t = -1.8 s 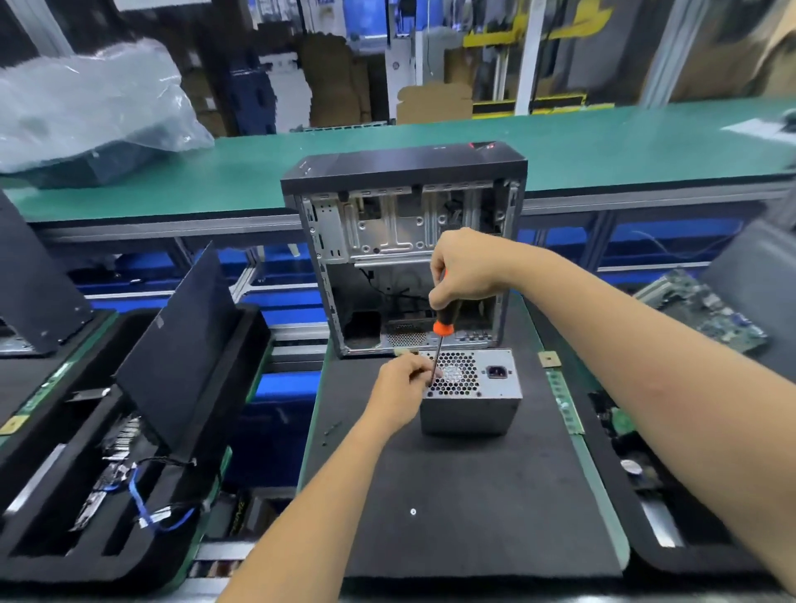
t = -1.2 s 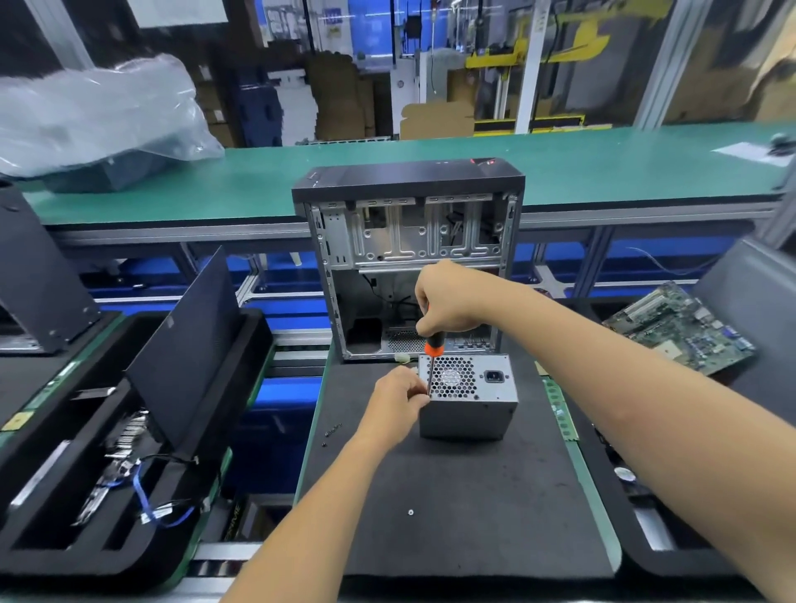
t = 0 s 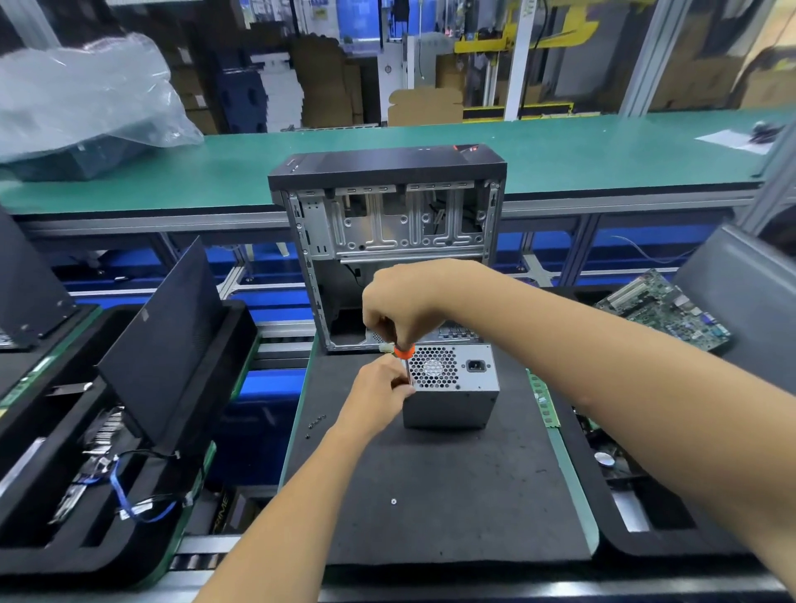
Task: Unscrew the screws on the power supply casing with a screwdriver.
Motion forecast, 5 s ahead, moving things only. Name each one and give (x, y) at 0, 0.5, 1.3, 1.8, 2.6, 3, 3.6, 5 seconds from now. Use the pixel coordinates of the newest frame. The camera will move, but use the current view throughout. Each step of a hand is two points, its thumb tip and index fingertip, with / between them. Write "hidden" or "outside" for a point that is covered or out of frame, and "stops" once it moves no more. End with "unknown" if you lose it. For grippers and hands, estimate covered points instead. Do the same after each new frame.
orange and black screwdriver: (404, 351) (409, 347) (408, 345) (401, 343) (404, 343) (409, 342) (415, 340) (421, 343)
right hand: (406, 336)/(400, 336) (393, 321)/(383, 310) (401, 333)/(391, 321) (400, 318)/(380, 313) (386, 311)/(391, 298) (380, 294)/(412, 304) (412, 323)/(408, 309) (391, 300)/(428, 311)

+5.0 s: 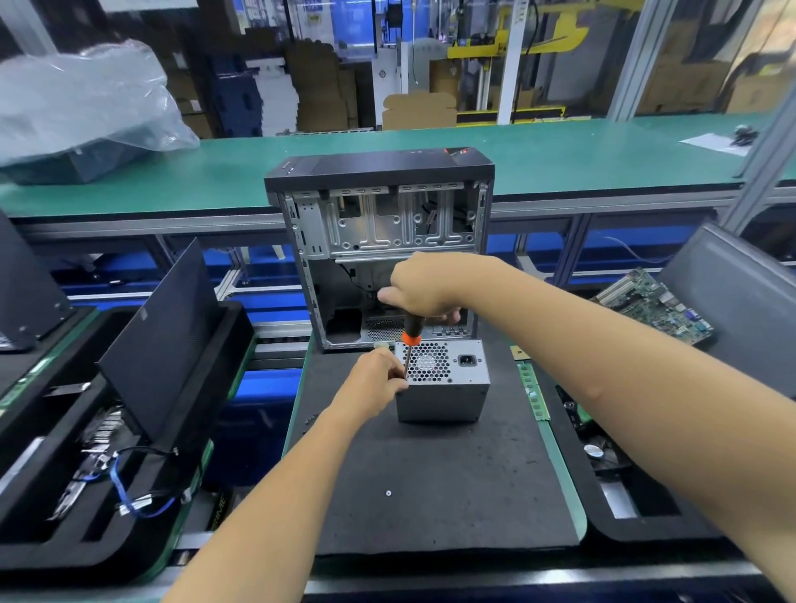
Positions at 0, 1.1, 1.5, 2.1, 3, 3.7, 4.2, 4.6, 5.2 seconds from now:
orange and black screwdriver: (412, 337) (408, 338) (407, 337) (407, 331) (412, 328) (413, 325) (396, 341) (396, 354) (413, 314)
left hand: (403, 381)/(403, 381) (403, 380)/(401, 380) (404, 378)/(399, 379) (409, 378)/(400, 381) (411, 375)/(394, 378) (372, 365)/(366, 366) (312, 420)/(320, 417) (319, 431)/(321, 434) (355, 329)/(343, 306)
right hand: (383, 296)/(419, 307) (403, 320)/(395, 313) (406, 319)/(398, 307) (413, 312)/(396, 309) (397, 297)/(405, 295) (415, 323)/(437, 314) (405, 354)/(408, 343) (408, 364)/(408, 355) (427, 321)/(431, 315)

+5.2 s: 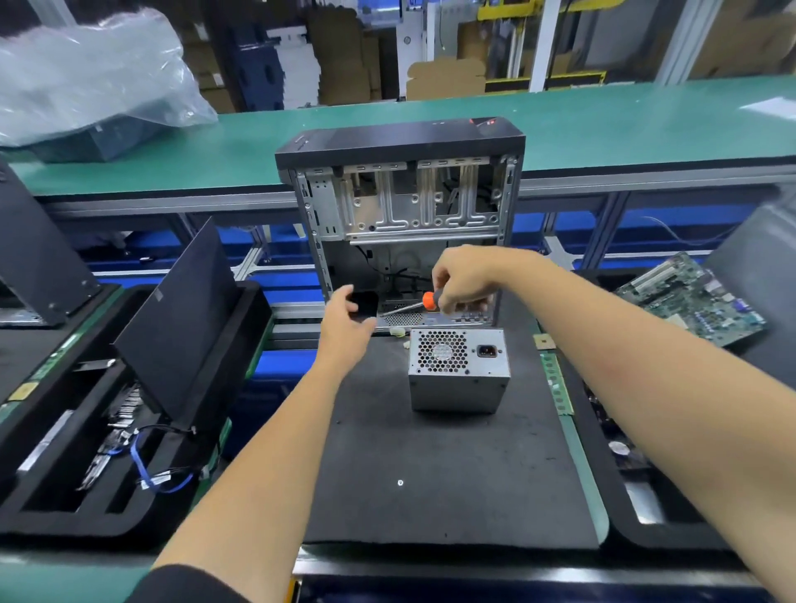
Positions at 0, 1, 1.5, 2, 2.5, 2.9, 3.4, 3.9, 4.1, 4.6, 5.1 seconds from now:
orange and black screwdriver: (430, 301) (480, 322) (476, 324) (479, 321) (479, 320) (480, 320) (471, 330) (468, 330) (473, 325) (479, 323) (472, 326)
left hand: (370, 314)/(358, 290) (471, 363)/(467, 368) (471, 366)/(469, 369) (458, 358)/(465, 365) (466, 364)/(471, 366) (467, 369)/(471, 366) (468, 373)/(474, 371) (469, 374)/(468, 371) stops
right hand: (445, 309)/(450, 303) (472, 300)/(487, 299) (466, 305)/(476, 299) (469, 300)/(481, 294) (471, 300)/(482, 295) (473, 301)/(484, 295) (454, 289)/(474, 303) (419, 310)/(467, 303) (452, 276)/(477, 288) (459, 268)/(479, 280) (437, 292)/(469, 290)

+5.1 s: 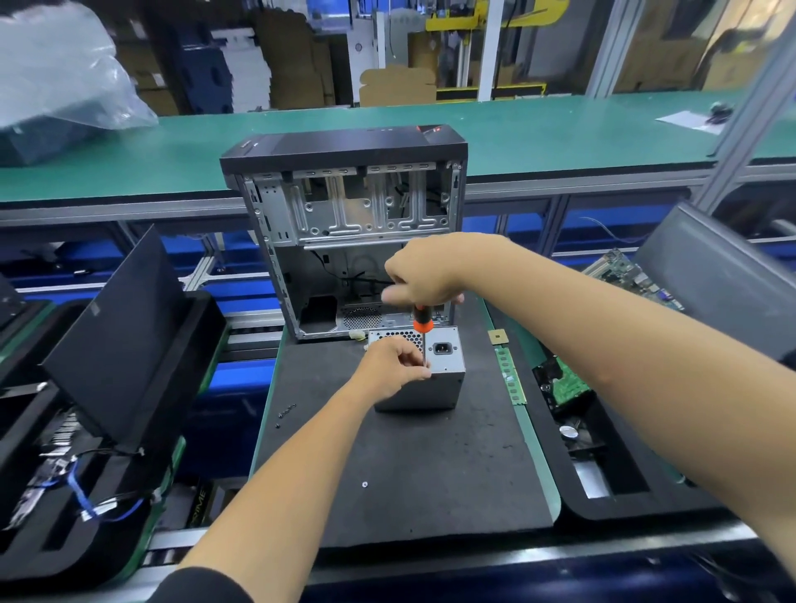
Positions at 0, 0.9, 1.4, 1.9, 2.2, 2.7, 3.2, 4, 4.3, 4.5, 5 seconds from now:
right hand: (387, 294)/(419, 291) (423, 300)/(406, 291) (422, 300)/(403, 290) (415, 296)/(397, 287) (392, 271)/(428, 285) (411, 281)/(430, 288) (399, 308)/(414, 289) (403, 285)/(402, 280) (383, 274)/(426, 288) (418, 292)/(405, 292) (425, 305)/(412, 289)

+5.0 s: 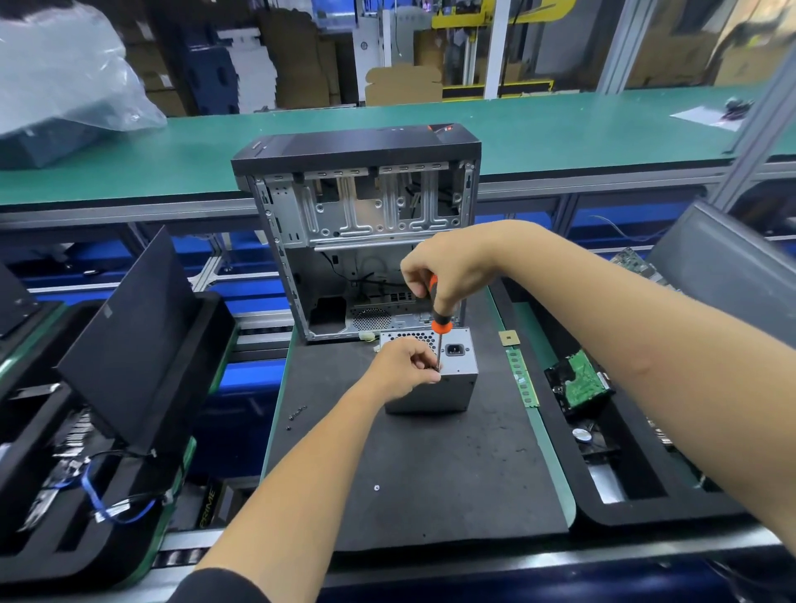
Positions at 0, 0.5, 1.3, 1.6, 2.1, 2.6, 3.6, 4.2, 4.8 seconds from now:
orange and black screwdriver: (442, 324) (445, 324) (446, 327) (450, 328) (453, 327) (473, 329) (407, 315) (341, 356) (344, 339)
left hand: (436, 377)/(436, 370) (437, 376)/(438, 367) (439, 378)/(440, 370) (441, 381)/(441, 373) (437, 376)/(430, 374) (437, 370)/(430, 371) (412, 350)/(409, 355) (301, 409)/(296, 420) (309, 406)/(310, 410)
right hand: (441, 309)/(427, 292) (447, 312)/(436, 295) (426, 286)/(449, 297) (428, 301)/(457, 300) (450, 304)/(453, 297) (481, 318)/(486, 301) (419, 337)/(419, 329) (361, 364)/(358, 355) (364, 349)/(359, 340)

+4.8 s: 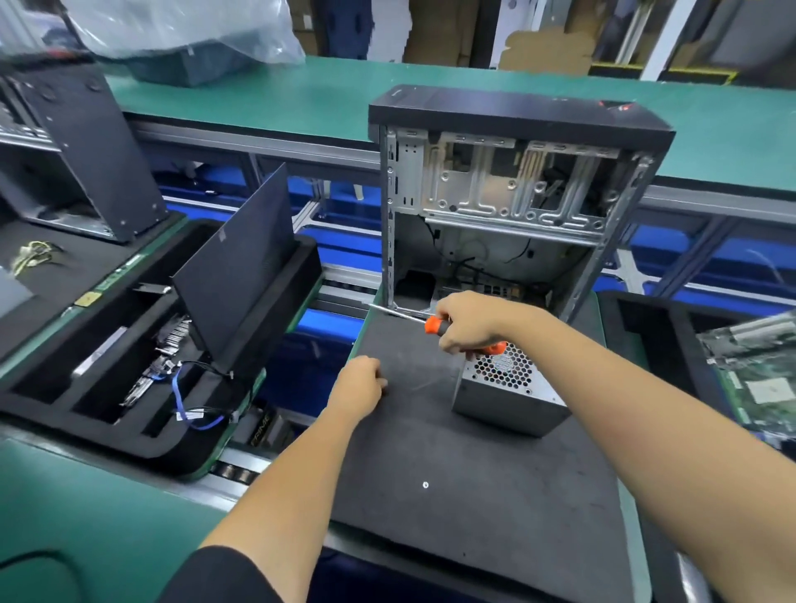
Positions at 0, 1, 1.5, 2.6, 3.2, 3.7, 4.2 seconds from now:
orange and black screwdriver: (435, 326) (588, 327) (583, 327) (577, 321) (568, 321) (570, 322) (574, 320)
left hand: (378, 379)/(377, 383) (539, 361)/(539, 365) (535, 362)/(540, 365) (536, 365)/(545, 368) stops
right hand: (454, 343)/(452, 332) (591, 305)/(597, 299) (589, 297)/(599, 297) (569, 259)/(591, 284) (555, 292)/(566, 293) (556, 265)/(594, 286) (574, 299)/(569, 288)

